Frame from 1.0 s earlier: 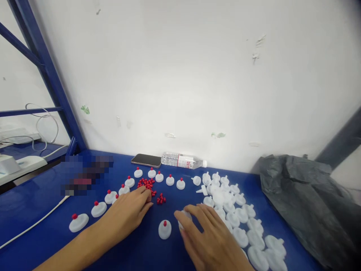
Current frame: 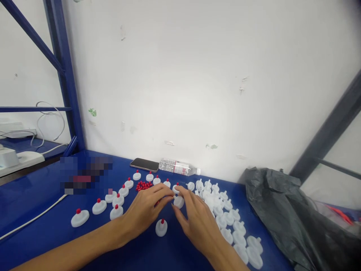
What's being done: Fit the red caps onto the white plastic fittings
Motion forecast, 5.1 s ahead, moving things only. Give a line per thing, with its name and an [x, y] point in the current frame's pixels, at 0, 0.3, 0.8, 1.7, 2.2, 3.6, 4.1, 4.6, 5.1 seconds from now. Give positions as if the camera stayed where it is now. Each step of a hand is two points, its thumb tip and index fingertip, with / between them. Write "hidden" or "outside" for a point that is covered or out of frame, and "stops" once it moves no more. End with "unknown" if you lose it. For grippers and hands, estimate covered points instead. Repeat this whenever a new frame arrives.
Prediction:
white plastic fitting: [179, 201] [180, 198] [178, 201] [177, 208] [176, 208] [174, 207] stops
white plastic fitting: hidden hidden hidden hidden hidden [191, 193] [179, 196] [178, 199] [176, 203]
small red cap: [174, 190] [175, 196] [171, 198] [173, 201] [175, 200] stops
small red cap: hidden hidden hidden hidden hidden [168, 193] [172, 196] [172, 196] [171, 200]
left hand: [170, 196]/[176, 198] [173, 195]/[175, 198] [169, 195]/[172, 202] [157, 188]/[163, 188] [157, 195]/[157, 199] [166, 194]/[168, 196] [169, 197]/[174, 197] [171, 196]/[175, 196] [169, 197]/[171, 204]
right hand: [178, 206]/[175, 188] [179, 203]/[175, 189] [174, 207]/[176, 193] [173, 212]/[174, 208] [176, 213]/[176, 208] [195, 197]/[187, 192] [182, 198]/[178, 190] [180, 203]/[179, 195] [178, 207]/[177, 198]

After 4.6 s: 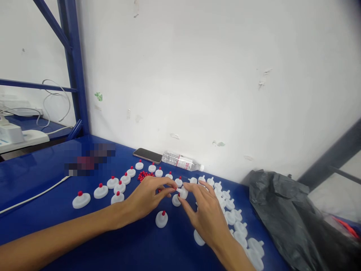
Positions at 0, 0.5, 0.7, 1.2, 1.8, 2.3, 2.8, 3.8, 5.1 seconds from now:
white plastic fitting: [183, 193] [181, 197] [179, 198] [182, 192] [191, 195] [187, 199] stops
white plastic fitting: hidden hidden hidden hidden hidden [204, 201] [191, 190] [179, 199] [193, 185]
small red cap: [175, 189] [174, 193] [173, 194] [177, 191] [191, 189] [190, 194] stops
small red cap: hidden hidden hidden hidden hidden [166, 186] [170, 191] [174, 196] hidden
left hand: [174, 189]/[178, 190] [173, 190]/[173, 197] [172, 191]/[172, 200] [173, 187]/[171, 196] [157, 198]/[152, 202] [166, 188]/[163, 190] [170, 193]/[170, 193] [170, 193]/[174, 198] [164, 185]/[164, 189]
right hand: [183, 197]/[183, 189] [182, 201]/[181, 191] [181, 201]/[181, 192] [184, 197]/[179, 185] [194, 192]/[191, 191] [198, 197]/[203, 198] [190, 193]/[188, 185] [180, 205]/[182, 204] [198, 190]/[187, 185]

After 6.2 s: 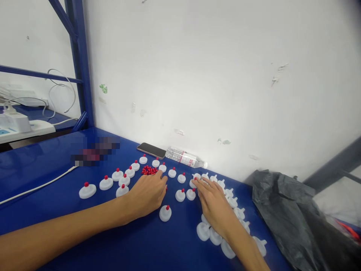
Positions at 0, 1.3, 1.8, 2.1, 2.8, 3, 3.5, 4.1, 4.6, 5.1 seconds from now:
white plastic fitting: hidden [201, 185] [191, 192] [189, 195] [187, 200] [186, 201] [183, 205] [193, 196] [187, 207] [187, 207]
small red cap: hidden hidden [179, 184] [181, 191] [181, 194] [181, 195] [184, 194] [188, 194] [190, 202] [190, 202]
right hand: [202, 191]/[192, 181] [200, 188]/[198, 179] [191, 195]/[188, 182] [187, 198]/[186, 185] [184, 207]/[182, 188] [183, 207]/[181, 188] [180, 207]/[180, 196] [192, 194]/[190, 194] [194, 196]/[197, 198] [203, 236]/[200, 222]

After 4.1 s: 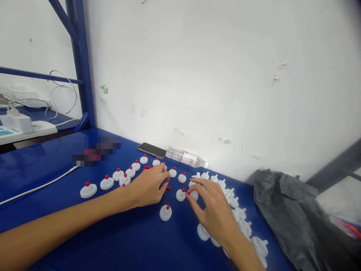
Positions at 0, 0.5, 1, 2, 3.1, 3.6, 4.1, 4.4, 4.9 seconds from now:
white plastic fitting: [193, 196] [187, 207] stops
white plastic fitting: hidden [208, 220] [210, 220] [192, 193] [198, 188] [201, 194] [194, 202] stops
white plastic fitting: hidden hidden hidden hidden hidden hidden hidden [214, 215] [202, 193]
small red cap: [188, 193] [190, 201] stops
small red cap: hidden hidden [172, 180] [184, 193] [191, 186] [203, 188] [197, 197] [197, 197] hidden
left hand: [167, 180]/[168, 183] [164, 185]/[166, 187] [169, 183]/[172, 183] [182, 195]/[186, 195] [174, 186]/[178, 182] [170, 188]/[171, 190] [173, 186]/[175, 187] [173, 187]/[177, 188] [176, 187]/[179, 188]
right hand: [192, 194]/[190, 193] [194, 195]/[197, 198] [203, 236]/[200, 222] [191, 197]/[189, 186] [198, 188]/[193, 182] [203, 190]/[203, 193] [206, 204]/[205, 201] [210, 216]/[209, 212] [201, 195]/[202, 192]

